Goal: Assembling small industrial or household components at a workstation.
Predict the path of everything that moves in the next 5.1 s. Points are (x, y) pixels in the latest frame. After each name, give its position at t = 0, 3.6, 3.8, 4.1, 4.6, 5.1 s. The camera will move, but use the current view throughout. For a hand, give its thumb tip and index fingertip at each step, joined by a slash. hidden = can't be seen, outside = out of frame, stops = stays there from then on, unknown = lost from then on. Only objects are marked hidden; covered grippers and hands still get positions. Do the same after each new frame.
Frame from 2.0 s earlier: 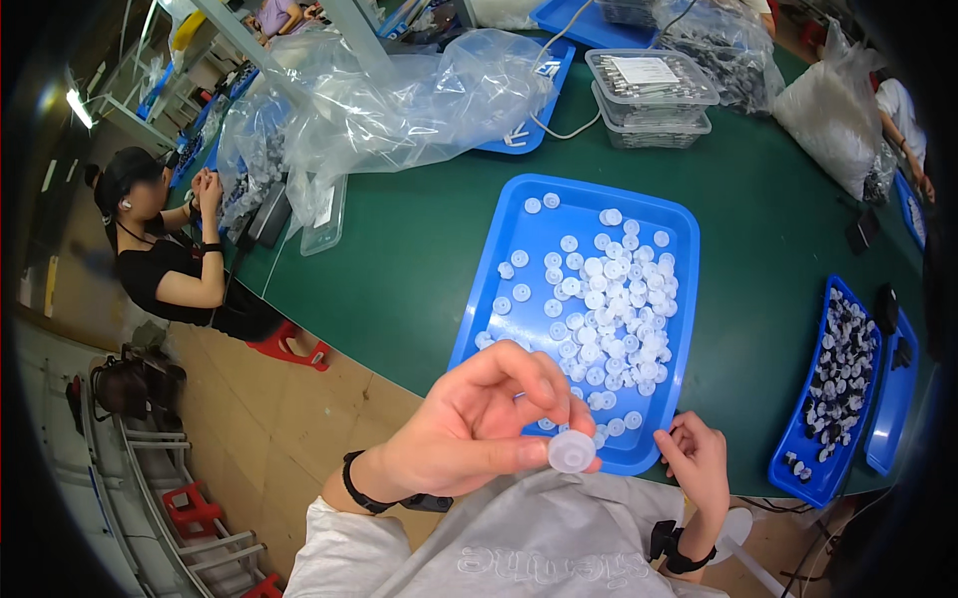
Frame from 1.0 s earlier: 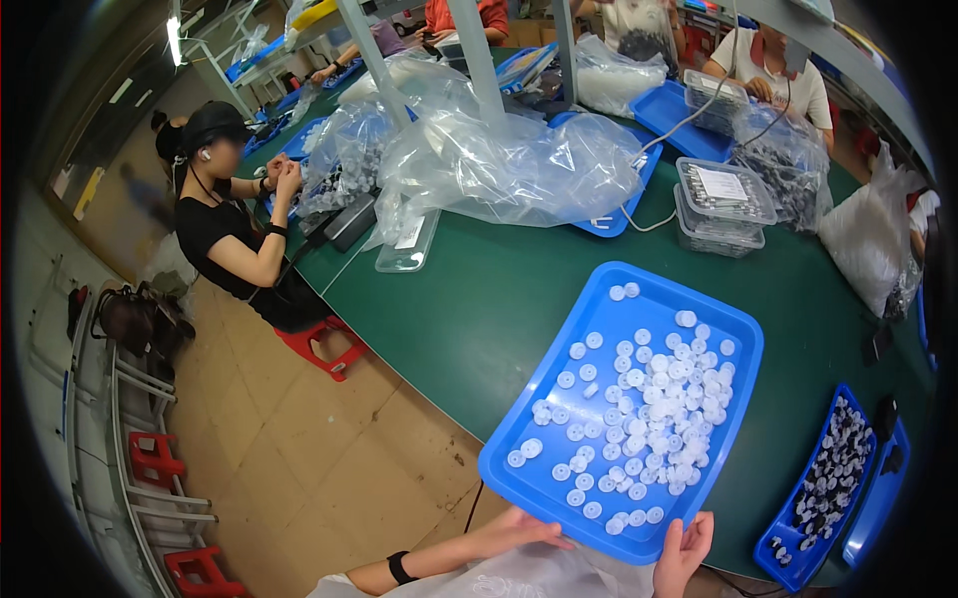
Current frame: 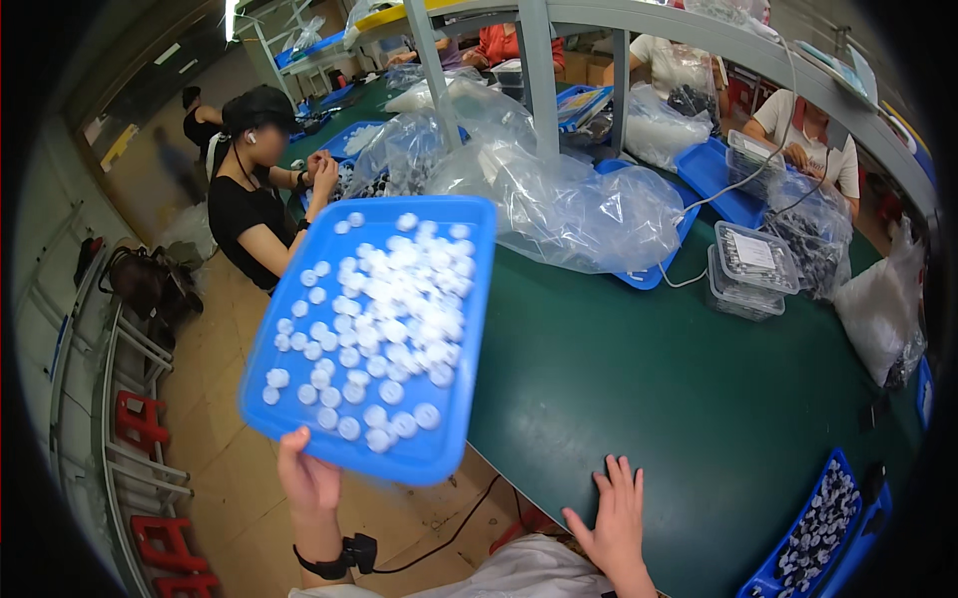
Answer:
blue plastic tray: (374, 332) (360, 250) (353, 248) (363, 250) (481, 283) (511, 289)
left hand: (303, 431)/(305, 390) (304, 339)/(303, 310) (297, 341)/(306, 313) (303, 344)/(320, 319) (344, 426)/(359, 402) (378, 428)/(391, 408)

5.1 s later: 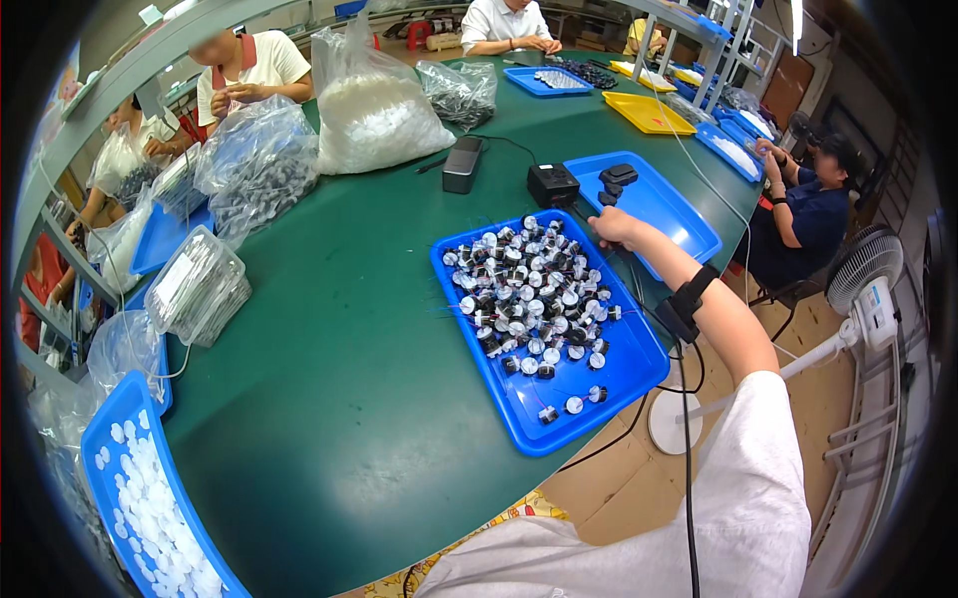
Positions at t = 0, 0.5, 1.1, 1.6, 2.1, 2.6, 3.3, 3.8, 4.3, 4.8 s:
blue plastic tray: (150, 505) (149, 510) (146, 507) (156, 508) (149, 512) (167, 531) (170, 543) (181, 563) hidden hidden
black hub with cables: (552, 184) (545, 176) (564, 188) (604, 155) (701, 163) (545, 56) (338, 154) (402, 192) (390, 195) (359, 208)
black power bank: (463, 164) (463, 164) (463, 164) (463, 164) (468, 172) (471, 174) (507, 154) stops
right hand: (584, 218)/(594, 233) (585, 178)/(605, 186) (616, 183)/(629, 199) (670, 133)/(694, 151) (788, 130)/(809, 161) outside (356, 112)/(354, 135) (411, 187)/(412, 202) (381, 247)/(391, 235) (259, 493)/(231, 476)

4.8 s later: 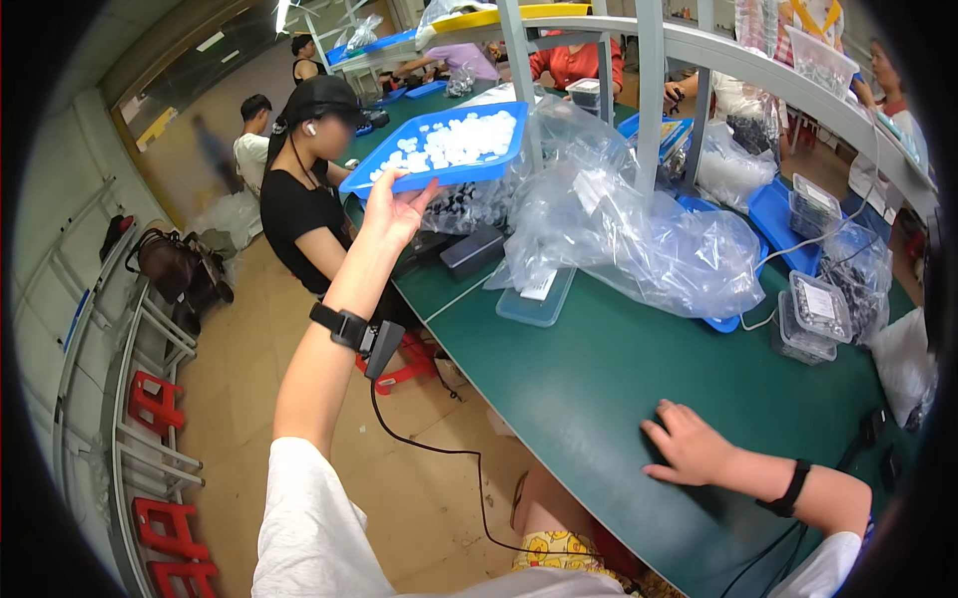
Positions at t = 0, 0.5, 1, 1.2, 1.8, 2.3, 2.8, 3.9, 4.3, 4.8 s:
blue plastic tray: (442, 149) (438, 130) (414, 132) (405, 139) (390, 149) (371, 148) (389, 137) (420, 106) (386, 111) (389, 159)
left hand: (403, 171)/(410, 166) (420, 137)/(425, 139) (403, 135)/(404, 136) (388, 140)/(389, 142) (387, 145)/(387, 151) (367, 147)/(363, 149) (387, 139)/(381, 140) (407, 134)/(397, 123) (382, 121)/(373, 120) (333, 194)/(335, 190)
right hand: (649, 467)/(650, 427) (618, 470)/(611, 424) (623, 483)/(615, 433) (622, 491)/(612, 445) (621, 512)/(612, 477) (623, 520)/(616, 488) (625, 525)/(617, 492) (624, 517)/(616, 483) (618, 493)/(608, 451) outside

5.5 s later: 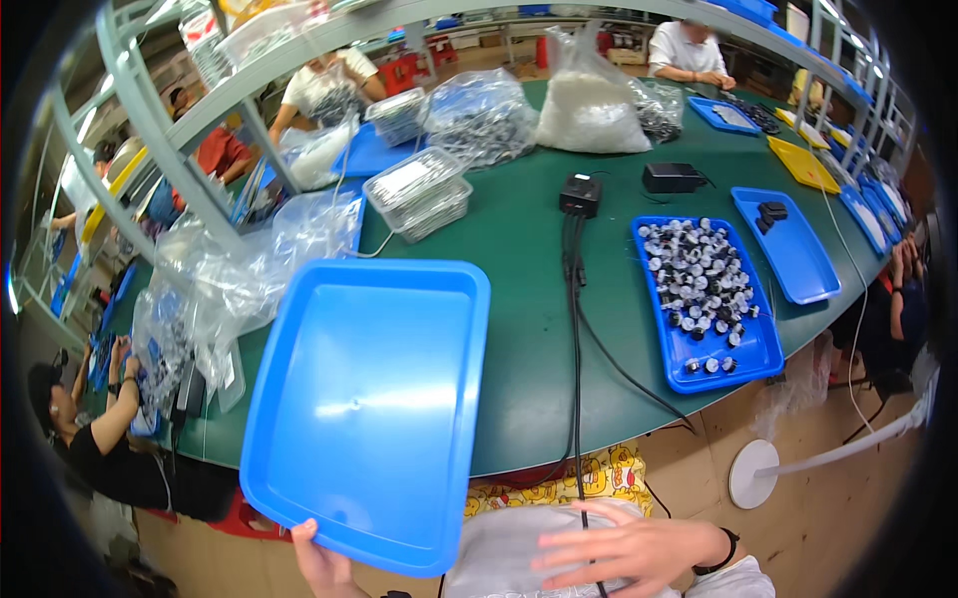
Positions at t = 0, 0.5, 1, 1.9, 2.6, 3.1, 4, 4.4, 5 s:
blue plastic tray: (371, 404) (416, 376) (413, 371) (418, 365) (401, 375) (392, 384) (431, 349) stops
black hub with cables: (581, 194) (581, 194) (574, 199) (792, 44) (778, 104) (711, 164) (715, 173) stops
left hand: (310, 525)/(307, 495) (380, 476)/(376, 457) (388, 476)/(383, 467) (375, 467)/(381, 459) (359, 476)/(363, 468) (355, 483)/(351, 477) (389, 462)/(420, 465) (491, 467)/(510, 459) (665, 367)/(646, 364)
right hand: outside/(573, 577) (678, 377)/(651, 387) (571, 254)/(578, 250) (844, 40)/(853, 57) (804, 109)/(813, 109) (734, 178)/(742, 175) (820, 383)/(824, 396) (613, 471)/(616, 450) (643, 437)/(650, 443)

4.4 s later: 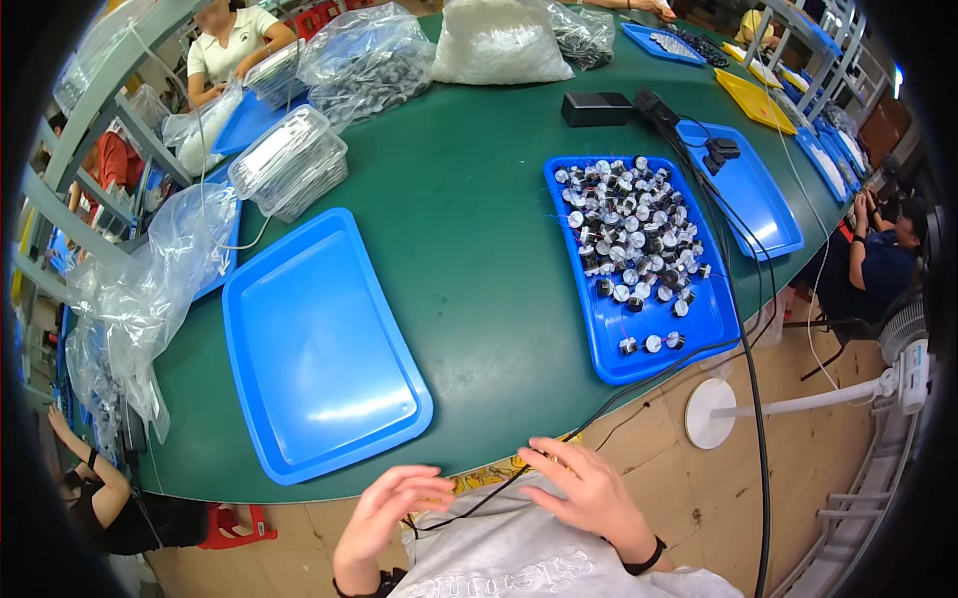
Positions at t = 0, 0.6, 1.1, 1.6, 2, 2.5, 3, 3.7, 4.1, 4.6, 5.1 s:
blue tray of small motors: (639, 263) (650, 266) (666, 268) (613, 291) (557, 294) (563, 296) (577, 280) (714, 22) hidden hidden outside
left hand: (407, 484)/(430, 468) (603, 345)/(579, 341) (600, 335)/(589, 328) (542, 409)/(526, 392) (502, 418)/(489, 404) (503, 415)/(494, 395) (504, 419)/(495, 399) unknown
right hand: (546, 478)/(547, 456) (582, 423)/(592, 427) (652, 465)/(657, 471) (701, 385)/(682, 353) (648, 386)/(649, 344) (641, 388)/(643, 358) (667, 381)/(677, 350) (922, 242)/(857, 184) unknown

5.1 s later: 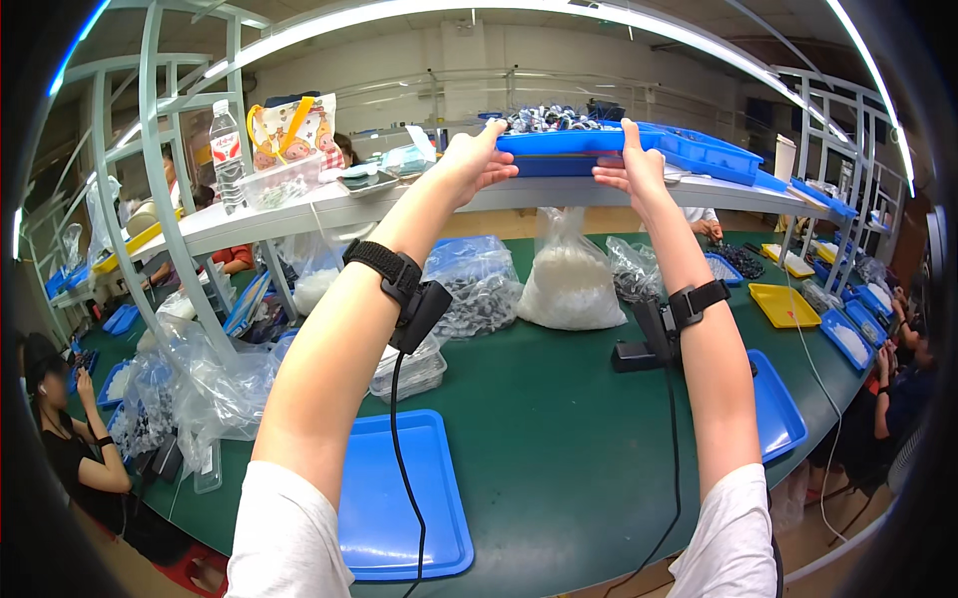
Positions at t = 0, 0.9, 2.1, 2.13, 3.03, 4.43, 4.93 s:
blue plastic tray: (392, 498) (392, 498) (387, 493) (389, 495) (453, 489) (352, 516) (352, 516)
clear box of metal rods: (412, 356) (412, 356) (412, 356) (412, 356) (412, 356) (422, 375) (443, 496)
left hand: (503, 122)/(497, 147) (504, 133)/(502, 148) (434, 576)/(426, 558) (433, 576)/(427, 559) (440, 581)/(432, 562) (397, 564)/(369, 524) (482, 557)/(401, 499)
right hand: (622, 122)/(608, 142) (587, 118)/(573, 137) (464, 578)/(473, 563) (461, 577)/(468, 559) (514, 577)/(529, 558) (437, 355)/(430, 343) (464, 446)/(449, 455)

